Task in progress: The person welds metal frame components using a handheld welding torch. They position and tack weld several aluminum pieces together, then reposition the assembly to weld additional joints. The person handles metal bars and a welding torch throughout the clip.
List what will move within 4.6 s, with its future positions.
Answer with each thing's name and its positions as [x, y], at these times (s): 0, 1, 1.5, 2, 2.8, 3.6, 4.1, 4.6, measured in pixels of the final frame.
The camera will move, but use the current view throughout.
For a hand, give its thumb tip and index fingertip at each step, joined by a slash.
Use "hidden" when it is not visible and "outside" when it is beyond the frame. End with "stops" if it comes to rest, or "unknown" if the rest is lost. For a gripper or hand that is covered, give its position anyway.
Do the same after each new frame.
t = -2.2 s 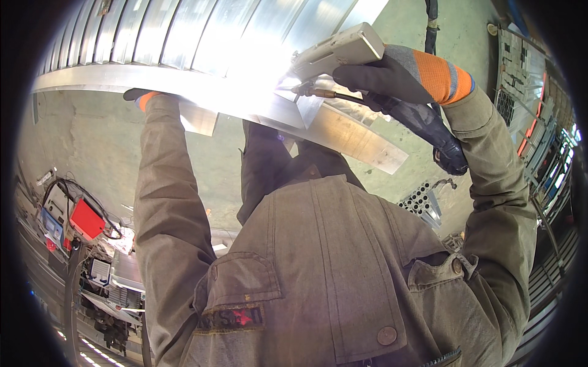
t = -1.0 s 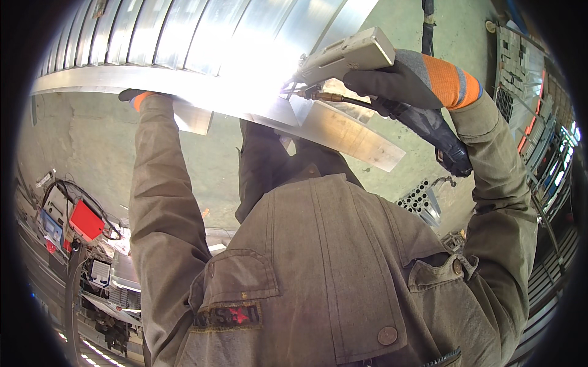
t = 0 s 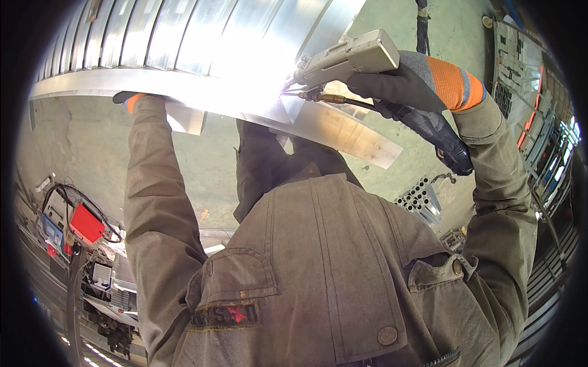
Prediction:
handheld welding torch: [351, 61] [388, 181] [348, 215] [334, 183] [336, 173] [356, 177] [369, 187] [382, 153]
left hand: [139, 81]/[144, 83] [146, 71]/[147, 78] [154, 57]/[160, 62] [145, 55]/[153, 56] [156, 52]/[155, 55] [160, 79]/[145, 80] [307, 120]/[289, 93] [309, 135]/[303, 116]
right hand: [352, 85]/[346, 85] [376, 206]/[378, 186] [335, 230]/[341, 214] [322, 198]/[325, 193] [328, 187]/[329, 182] [342, 190]/[344, 182] [355, 198]/[356, 190] [367, 165]/[370, 160]

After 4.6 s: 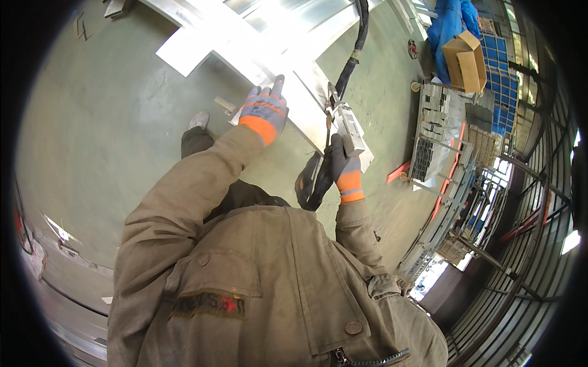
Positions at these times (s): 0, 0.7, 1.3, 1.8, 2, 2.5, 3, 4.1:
handheld welding torch: [347, 127] [340, 117] [332, 110] [337, 109] [336, 104] [322, 94] stops
left hand: [285, 108]/[282, 94] [292, 74]/[278, 92] [294, 74]/[284, 91] [297, 78]/[294, 95] [294, 72]/[288, 94] [292, 78]/[287, 91] [293, 84]/[288, 91] [265, 67]/[261, 90]
right hand: [335, 136]/[333, 142] [328, 130]/[331, 132] [319, 120]/[322, 124] [321, 117]/[325, 119] [321, 111]/[329, 115] [306, 95]/[321, 100] [315, 106]/[333, 102] [304, 66]/[313, 67]

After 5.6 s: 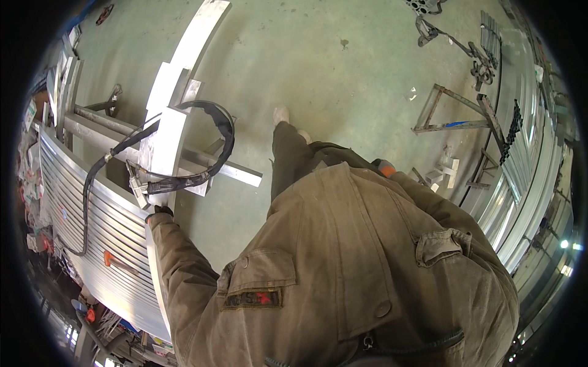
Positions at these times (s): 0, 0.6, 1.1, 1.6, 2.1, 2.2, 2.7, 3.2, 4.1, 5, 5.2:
left hand: [140, 249]/[151, 242] [195, 60]/[208, 66] [309, 2]/[311, 16] [386, 33]/[378, 43] [449, 105]/[443, 109] [457, 115]/[449, 119] [463, 167]/[459, 171] [435, 242]/[429, 238] [416, 282]/[424, 275] [430, 283]/[436, 276] [423, 277]/[428, 271]
right hand: [367, 169]/[369, 166] [349, 150]/[351, 151] [353, 150]/[351, 150] [406, 139]/[395, 142] [434, 139]/[425, 137] [433, 143]/[422, 143] [410, 195]/[398, 189] [347, 235]/[334, 233] [339, 285]/[332, 281] [345, 279]/[338, 284] [343, 275]/[337, 281]

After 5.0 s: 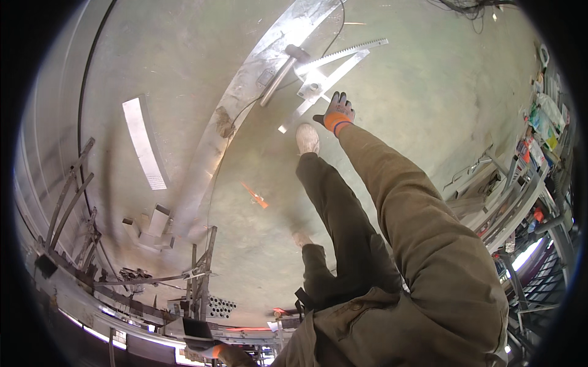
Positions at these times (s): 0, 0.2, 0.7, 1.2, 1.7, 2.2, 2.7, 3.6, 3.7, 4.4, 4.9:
small metal plate with holes: [313, 85] [313, 85] [312, 92] [310, 143] [307, 241] [337, 305] [357, 324] [357, 332] [357, 330] [369, 335] [372, 330]
left hand: [187, 335]/[184, 334] [189, 314]/[186, 315] [198, 296]/[193, 297] [202, 323]/[197, 322] [254, 304]/[235, 305] [343, 326]/[336, 322] [359, 326]/[357, 322] [360, 328]/[358, 325] [362, 327]/[360, 324] [403, 298]/[403, 293] [398, 295]/[397, 289]
right hand: [316, 118]/[338, 94] [312, 106]/[332, 79] [312, 96]/[325, 82] [320, 154]/[326, 152] [311, 245]/[312, 228] [333, 283]/[325, 278] [354, 321]/[350, 317] [357, 336]/[355, 330] [358, 334]/[356, 328] [368, 336]/[365, 334] [372, 331]/[369, 329]

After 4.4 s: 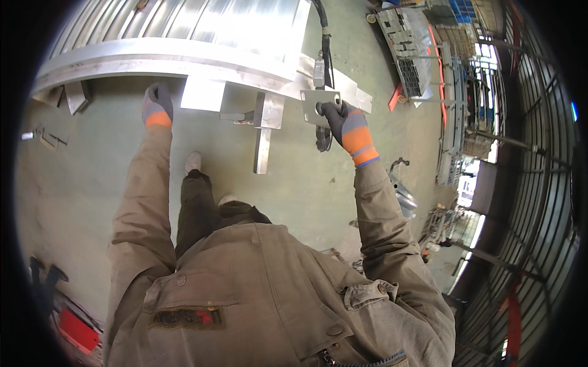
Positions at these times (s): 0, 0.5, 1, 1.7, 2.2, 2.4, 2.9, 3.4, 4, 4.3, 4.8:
small metal plate with holes: [320, 106] [315, 79] [315, 77] [313, 75] [313, 75] [312, 75] [311, 75] [311, 74] [308, 71] [308, 60] [306, 70]
left hand: [165, 85]/[161, 85] [179, 81]/[175, 85] [175, 82]/[171, 85] [176, 78]/[169, 87] [175, 80]/[169, 89] [175, 81]/[168, 90] [173, 86]/[167, 94] [175, 84]/[167, 92] [269, 78]/[262, 69] [318, 55]/[317, 47] [309, 58]/[308, 58]
right hand: [324, 108]/[324, 111] [318, 76]/[319, 78] [317, 73]/[318, 77] [312, 73]/[315, 75] [314, 72]/[315, 76] [314, 74]/[315, 78] [312, 76]/[315, 80] [313, 69]/[316, 74] [308, 68]/[314, 71] [306, 70]/[310, 71] [306, 73]/[311, 78]

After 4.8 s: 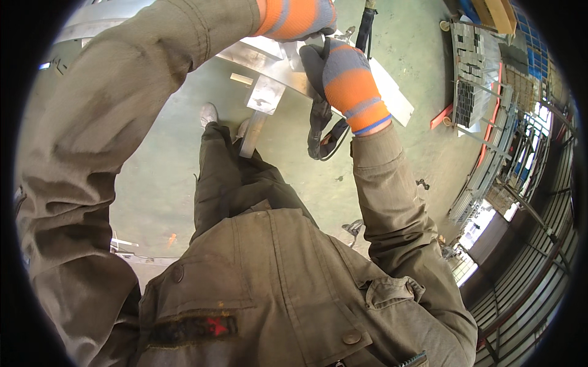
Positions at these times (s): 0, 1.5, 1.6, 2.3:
handheld welding torch: [333, 39] [333, 39] [333, 39] [327, 58]
small metal plate with holes: [307, 46] [262, 28] [261, 23] [268, 29]
left hand: [310, 28]/[314, 28] [248, 23]/[238, 15] [250, 21]/[237, 12] [262, 32]/[244, 29]
right hand: [305, 51]/[318, 60] [322, 99]/[334, 93] [314, 93]/[327, 86] [303, 83]/[320, 74]

